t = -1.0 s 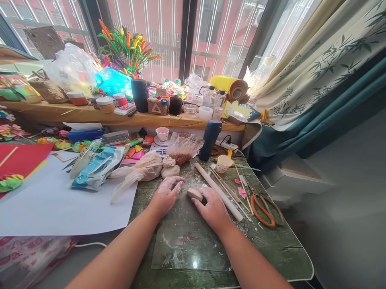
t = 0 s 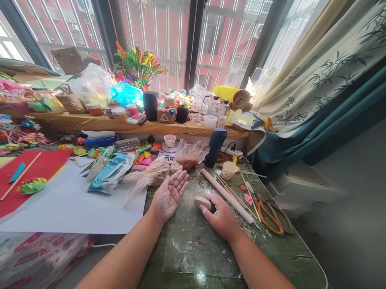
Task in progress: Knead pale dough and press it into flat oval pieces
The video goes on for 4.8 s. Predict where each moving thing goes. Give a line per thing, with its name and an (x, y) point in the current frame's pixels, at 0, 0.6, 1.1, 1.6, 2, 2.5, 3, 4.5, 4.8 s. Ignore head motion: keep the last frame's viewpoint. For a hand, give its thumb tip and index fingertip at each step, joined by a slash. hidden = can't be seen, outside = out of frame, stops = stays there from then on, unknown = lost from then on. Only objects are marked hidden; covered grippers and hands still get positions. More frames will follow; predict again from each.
pale dough piece: (203, 202) (202, 202) (202, 202) (202, 202) (200, 201) (200, 201) (200, 202) (200, 206) (209, 198)
left hand: (170, 176)/(179, 169) (154, 175)/(179, 169) (154, 179)/(179, 168) (158, 180)/(177, 171) (158, 177)/(179, 170) (162, 177)/(181, 176) (165, 177)/(183, 179) (174, 177)/(184, 173) (179, 179)/(178, 180)
right hand: (203, 208)/(201, 200) (182, 213)/(182, 195) (175, 204)/(173, 204) (179, 201)/(174, 203) (201, 196)/(198, 197) (201, 212)/(196, 201) (201, 204)/(203, 187) (199, 212)/(197, 198) (205, 202)/(207, 189)

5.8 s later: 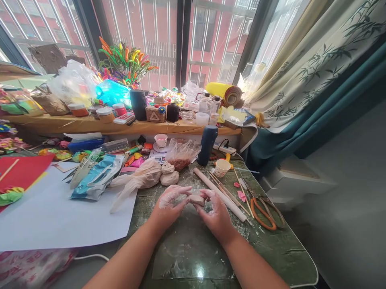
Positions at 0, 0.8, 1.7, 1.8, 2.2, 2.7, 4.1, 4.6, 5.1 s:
pale dough piece: (196, 200) (193, 204) (194, 201) (195, 202) (191, 207) (189, 206) (191, 206) (190, 208) (190, 205)
left hand: (191, 202)/(192, 190) (181, 192)/(182, 184) (185, 198)/(188, 192) (190, 205)/(193, 194) (190, 202)/(189, 194) (180, 190)/(182, 189) (182, 190)/(185, 192) (191, 215)/(194, 196) (192, 203)/(191, 199)
right hand: (197, 206)/(199, 193) (190, 213)/(185, 197) (192, 209)/(192, 190) (190, 210)/(194, 187) (191, 216)/(189, 197) (190, 216)/(188, 197) (187, 218)/(189, 194) (188, 219)/(189, 199) (188, 218)/(191, 194)

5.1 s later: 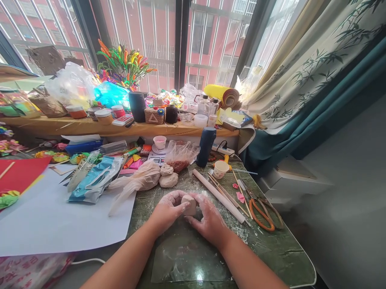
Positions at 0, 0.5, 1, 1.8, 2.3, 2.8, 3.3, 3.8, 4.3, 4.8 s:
pale dough piece: (189, 206) (188, 201) (206, 195) (195, 204) (195, 202) (187, 194) (181, 198) (174, 198) (170, 197) (169, 197)
left hand: (191, 204)/(190, 200) (188, 198)/(188, 195) (175, 186)/(180, 186) (176, 186)/(179, 189) (177, 188)/(179, 191) (169, 184)/(177, 184) (165, 183)/(174, 184) (150, 179)/(167, 181) (138, 178)/(155, 179) (143, 178)/(159, 179)
right hand: (188, 219)/(190, 195) (199, 203)/(192, 191) (201, 199)/(203, 188) (190, 210)/(192, 193) (190, 209)/(191, 202) (183, 201)/(182, 189) (179, 204)/(175, 194) (175, 206)/(171, 194) (169, 204)/(166, 192) (168, 206)/(166, 194)

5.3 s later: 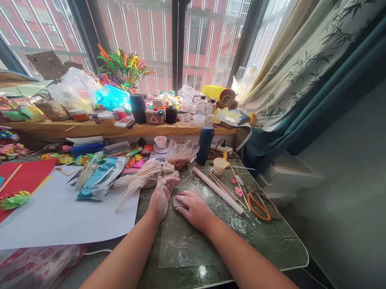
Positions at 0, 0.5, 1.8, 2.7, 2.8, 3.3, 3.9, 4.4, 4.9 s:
pale dough piece: (180, 203) (181, 214) (210, 202) (206, 199) (205, 201) (200, 194) (196, 203) (196, 199) (192, 205)
left hand: (161, 175)/(175, 179) (162, 175)/(175, 180) (189, 192)/(191, 188) (190, 196)/(192, 191) (194, 208)/(195, 191) (182, 185)/(183, 182) (195, 208)/(196, 195) (179, 185)/(182, 185) (185, 190)/(188, 190)
right hand: (177, 209)/(174, 199) (178, 227)/(174, 210) (210, 207)/(207, 197) (213, 193)/(203, 191) (212, 190)/(199, 194) (199, 200)/(198, 188) (196, 208)/(194, 198) (201, 211)/(200, 202) (192, 214)/(190, 195)

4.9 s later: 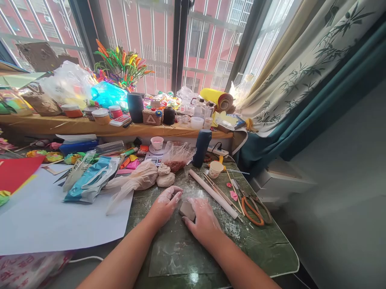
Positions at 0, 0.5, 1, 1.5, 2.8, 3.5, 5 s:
pale dough piece: (188, 210) (190, 204) (194, 203) (190, 207) (191, 208) (191, 204) (204, 196)
left hand: (181, 194)/(184, 193) (189, 209)/(188, 197) (178, 190)/(181, 194) stops
right hand: (186, 219)/(185, 199) (190, 210)/(190, 195) (193, 210)/(190, 202) (190, 208)/(188, 203) (190, 211)/(189, 207) (192, 206)/(193, 197) (206, 204)/(207, 188)

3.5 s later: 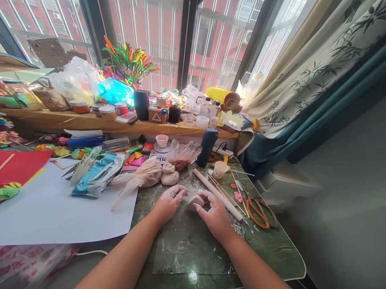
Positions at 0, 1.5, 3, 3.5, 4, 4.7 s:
pale dough piece: (195, 202) (210, 196) (197, 199) (202, 197) (198, 200) (190, 208)
left hand: (186, 191)/(188, 195) (185, 190)/(187, 195) (187, 192)/(188, 195) (187, 191)/(188, 196) (191, 202)/(192, 194) (189, 219)/(195, 200)
right hand: (197, 205)/(197, 195) (211, 204)/(213, 187) (198, 207)/(197, 194) (201, 204)/(200, 192) (199, 207)/(201, 189) (197, 218)/(195, 198)

